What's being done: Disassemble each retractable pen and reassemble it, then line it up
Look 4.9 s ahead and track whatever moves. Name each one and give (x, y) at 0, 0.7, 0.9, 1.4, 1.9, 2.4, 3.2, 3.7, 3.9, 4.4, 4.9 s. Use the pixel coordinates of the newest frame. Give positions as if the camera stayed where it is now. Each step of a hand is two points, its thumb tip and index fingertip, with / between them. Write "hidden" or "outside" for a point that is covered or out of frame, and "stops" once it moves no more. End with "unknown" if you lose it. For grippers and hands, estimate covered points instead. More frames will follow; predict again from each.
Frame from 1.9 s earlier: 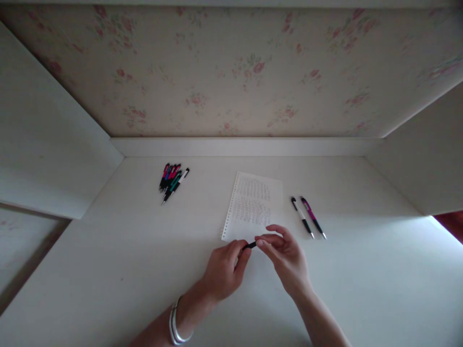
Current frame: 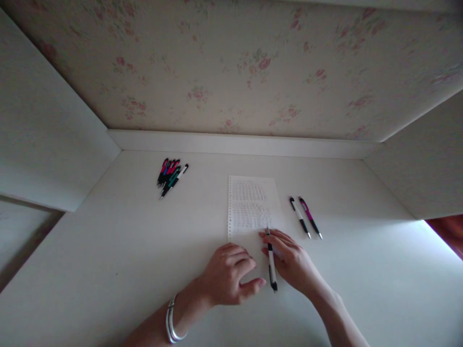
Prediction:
white and black retractable pen: (271, 260) (270, 231) (268, 231) (265, 232) (279, 235) (267, 253) (264, 251) (297, 222) stops
left hand: (264, 283)/(257, 273) (259, 274)/(255, 278) (258, 273)/(254, 277) (258, 274)/(253, 276) (257, 271)/(255, 276) (273, 308)/(273, 276) (257, 280)/(266, 272) (219, 216)/(221, 214) (190, 189)/(191, 189) (189, 177)/(185, 177) (184, 175)/(180, 172)
right hand: (271, 249)/(258, 239) (255, 225)/(252, 231) (254, 225)/(252, 232) (253, 226)/(251, 234) (262, 223)/(260, 226) (260, 233)/(260, 229) (268, 240)/(261, 228) (293, 231)/(297, 217) (298, 226)/(298, 219) (302, 227)/(300, 221) (305, 227)/(302, 222)

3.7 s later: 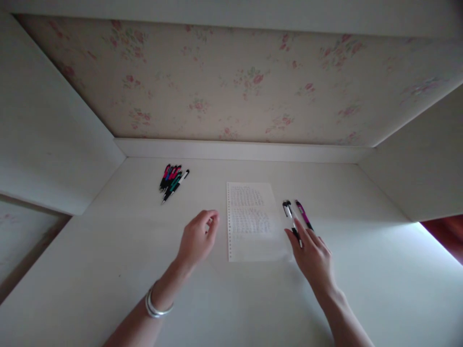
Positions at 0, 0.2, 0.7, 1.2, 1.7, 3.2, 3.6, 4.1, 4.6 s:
white pen with black clip: (182, 179) (182, 179) (185, 175) (186, 176) (190, 173) (230, 222) (229, 222) (227, 227) (226, 228)
left hand: (218, 218)/(220, 216) (191, 193)/(193, 193) (190, 181)/(186, 182) (186, 180)/(181, 177) (187, 178)/(186, 179) (242, 223)/(240, 233) (243, 223)/(237, 242) stops
right hand: (290, 232)/(294, 220) (294, 228)/(295, 222) (298, 229)/(297, 224) (301, 229)/(299, 224) (304, 229)/(302, 225) (245, 232)/(243, 235) (252, 226)/(250, 245) (250, 234)/(245, 239) (254, 228)/(248, 237)

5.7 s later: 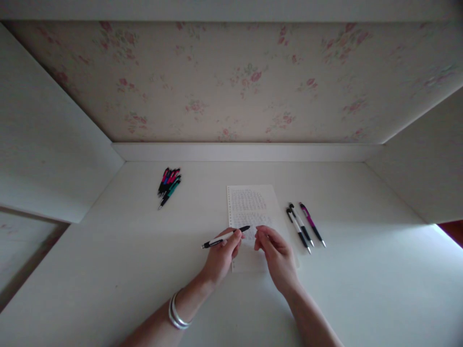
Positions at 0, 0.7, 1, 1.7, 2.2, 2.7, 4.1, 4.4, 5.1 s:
white pen with black clip: (224, 238) (242, 246) (246, 243) (241, 231) (242, 231) (250, 243) (250, 239) (247, 245) (246, 246)
black rubber pen grip: (244, 228) (259, 230) (264, 228) (265, 225) (251, 222) stops
black front pen tube: hidden hidden hidden (249, 219) (246, 217) (260, 224) (259, 228) stops
left hand: (239, 230)/(242, 242) (250, 248)/(246, 237) (249, 245)/(250, 244) (239, 235)/(244, 233) (241, 235)/(244, 232) (255, 247)/(254, 242) (249, 243)/(252, 247) (252, 247)/(251, 236) (252, 246)/(249, 243)
right hand: (260, 232)/(256, 231) (262, 231)/(257, 233) (268, 229)/(263, 231) (264, 228)/(261, 225) (255, 227)/(250, 220) (257, 225)/(255, 227) (260, 228)/(252, 223) stops

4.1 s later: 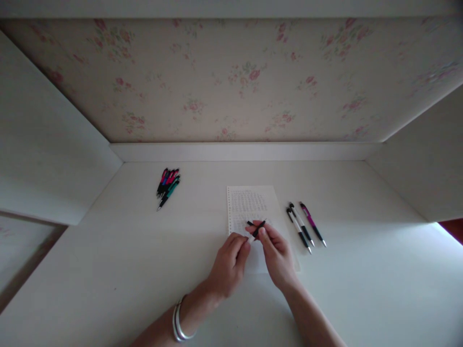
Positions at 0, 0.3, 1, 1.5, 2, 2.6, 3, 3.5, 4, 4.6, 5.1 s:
white pen with black clip: (250, 240) (247, 246) (246, 247) (246, 248) (247, 243) (246, 248) (247, 245) (251, 250) stops
black front pen tube: (259, 228) (258, 230) (259, 230) (258, 229) (258, 229) (257, 230) (257, 230) (260, 232) (263, 232) (264, 229) (280, 224)
thin pen ink refill: hidden hidden hidden hidden hidden hidden (251, 243) (255, 246) (256, 244) (257, 242) (263, 241)
left hand: (249, 244)/(253, 248) (253, 248)/(251, 237) (252, 247)/(249, 244) (254, 249)/(251, 238) (251, 245)/(252, 241) (256, 250)/(251, 238) (246, 241)/(250, 257) (249, 245)/(257, 250) (250, 245)/(255, 257) (252, 246)/(258, 245) (251, 248)/(261, 246)
right hand: (260, 229)/(252, 224) (260, 229)/(251, 226) (259, 228)/(251, 225) (259, 229)/(251, 226) (259, 229)/(251, 225) (259, 229)/(252, 225) (259, 230)/(251, 225) (263, 233)/(253, 232) (254, 237)/(256, 223) (265, 231)/(261, 223) (281, 224)/(279, 219)

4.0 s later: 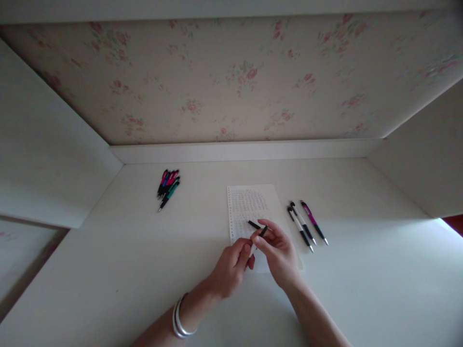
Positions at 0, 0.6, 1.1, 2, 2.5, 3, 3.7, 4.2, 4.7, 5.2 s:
white pen with black clip: (252, 250) (254, 248) (253, 250) (247, 242) (249, 244) (238, 237) (245, 242) (239, 237) (238, 239) (241, 237)
black front pen tube: (263, 231) (265, 229) (279, 223) (264, 222) stops
thin pen ink refill: (257, 243) (258, 241) (264, 240) (254, 230) (257, 234) (243, 221) (249, 232) (264, 217) (244, 227) (248, 232)
left hand: (251, 244)/(256, 257) (252, 245)/(259, 244) (252, 248)/(262, 245) (247, 239)/(254, 237) (249, 243)/(257, 239) (238, 231)/(244, 229) (246, 238)/(253, 237) (238, 232)/(242, 228) (245, 238)/(243, 236) (244, 241)/(238, 227)
right hand: (255, 237)/(257, 222) (266, 230)/(262, 222) (282, 223)/(279, 218) (268, 225)/(263, 223) (265, 229)/(267, 219) (253, 232)/(245, 230) (254, 234)/(247, 224) (264, 224)/(265, 219) (252, 232)/(246, 230) (255, 233)/(250, 233)

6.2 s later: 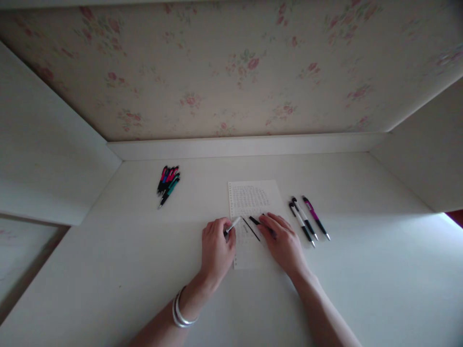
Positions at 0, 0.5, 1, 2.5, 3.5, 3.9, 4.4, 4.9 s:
left hand: (231, 230)/(232, 226) (232, 230)/(232, 225) (256, 259)/(248, 275) (262, 265)/(252, 275) (262, 265)/(253, 275) (258, 254)/(248, 269) (232, 230)/(235, 219) (234, 228)/(238, 223)
right hand: (261, 225)/(258, 218) (282, 215)/(279, 212) (291, 213)/(289, 212) (283, 214)/(281, 214) (280, 215)/(279, 215) (275, 222)/(269, 215) (265, 228)/(264, 224) (274, 223)/(268, 218)

